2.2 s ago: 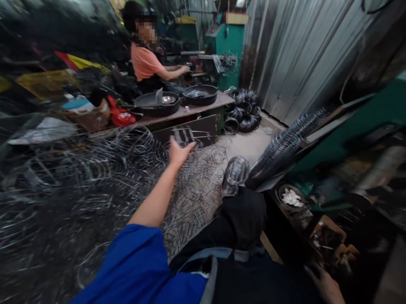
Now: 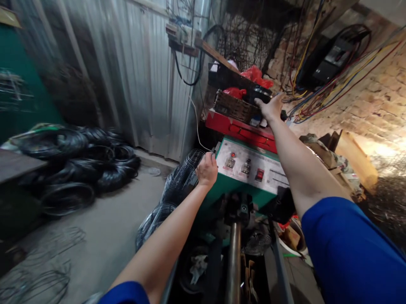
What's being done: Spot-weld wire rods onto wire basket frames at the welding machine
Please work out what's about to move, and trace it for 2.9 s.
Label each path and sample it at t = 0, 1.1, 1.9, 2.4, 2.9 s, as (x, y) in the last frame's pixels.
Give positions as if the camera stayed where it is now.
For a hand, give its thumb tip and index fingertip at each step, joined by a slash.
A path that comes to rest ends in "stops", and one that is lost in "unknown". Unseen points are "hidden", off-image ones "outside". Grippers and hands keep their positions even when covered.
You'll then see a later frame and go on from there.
black insulated tumbler: (259, 97) outside hidden hidden hidden
left hand: (213, 156)/(213, 155) (225, 171)/(211, 156) unknown
right hand: (254, 99)/(275, 91) outside unknown

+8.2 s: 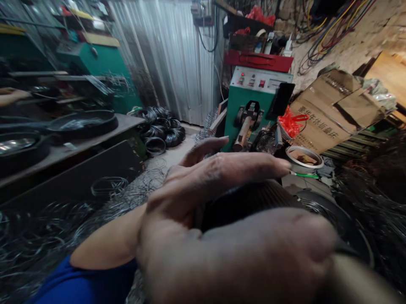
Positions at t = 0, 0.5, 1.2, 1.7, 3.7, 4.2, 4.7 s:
black insulated tumbler: hidden (231, 218) (233, 229) (241, 226) (236, 225) (240, 219) (234, 226)
black tumbler lid: hidden (284, 203) (244, 223) (253, 220) (246, 220) (244, 218) (242, 216)

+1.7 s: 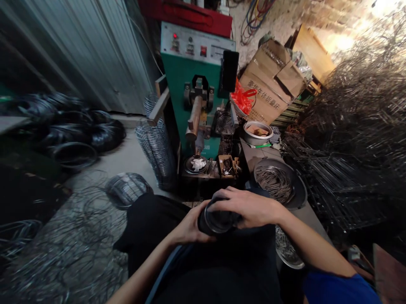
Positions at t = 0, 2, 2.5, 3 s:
black insulated tumbler: (213, 221) (205, 227) (211, 213) (203, 229)
black tumbler lid: (221, 215) (212, 222) (210, 220) (208, 217)
left hand: (214, 241)/(216, 202) (208, 242)/(209, 202) (215, 243)/(212, 199) (195, 270)/(206, 211)
right hand: (234, 225)/(210, 212) (227, 247)/(201, 215) unknown

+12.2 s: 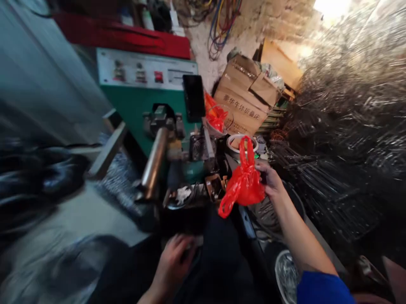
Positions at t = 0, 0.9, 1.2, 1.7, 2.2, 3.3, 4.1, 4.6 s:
left hand: (190, 247)/(193, 242) outside outside outside unknown

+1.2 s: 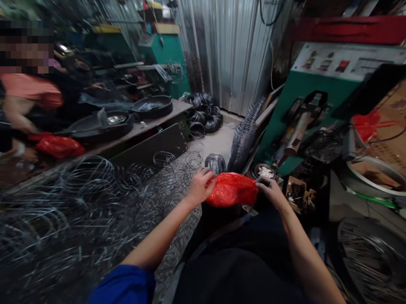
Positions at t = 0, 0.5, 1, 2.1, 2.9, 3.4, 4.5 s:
red plastic bag: (231, 190) (228, 190) (232, 189) (245, 189) (222, 213) (228, 207) (226, 207)
left hand: (215, 180)/(216, 179) (210, 176)/(208, 173) (197, 175)/(200, 165) (222, 220)/(221, 219) (208, 199)/(210, 183) (222, 187)/(222, 184) (223, 185)/(222, 177)
right hand: (256, 184)/(257, 187) (251, 176)/(249, 175) (238, 165)/(240, 166) (277, 169)/(272, 162) (243, 211)/(241, 194) (246, 190)/(245, 188) (243, 192)/(245, 193)

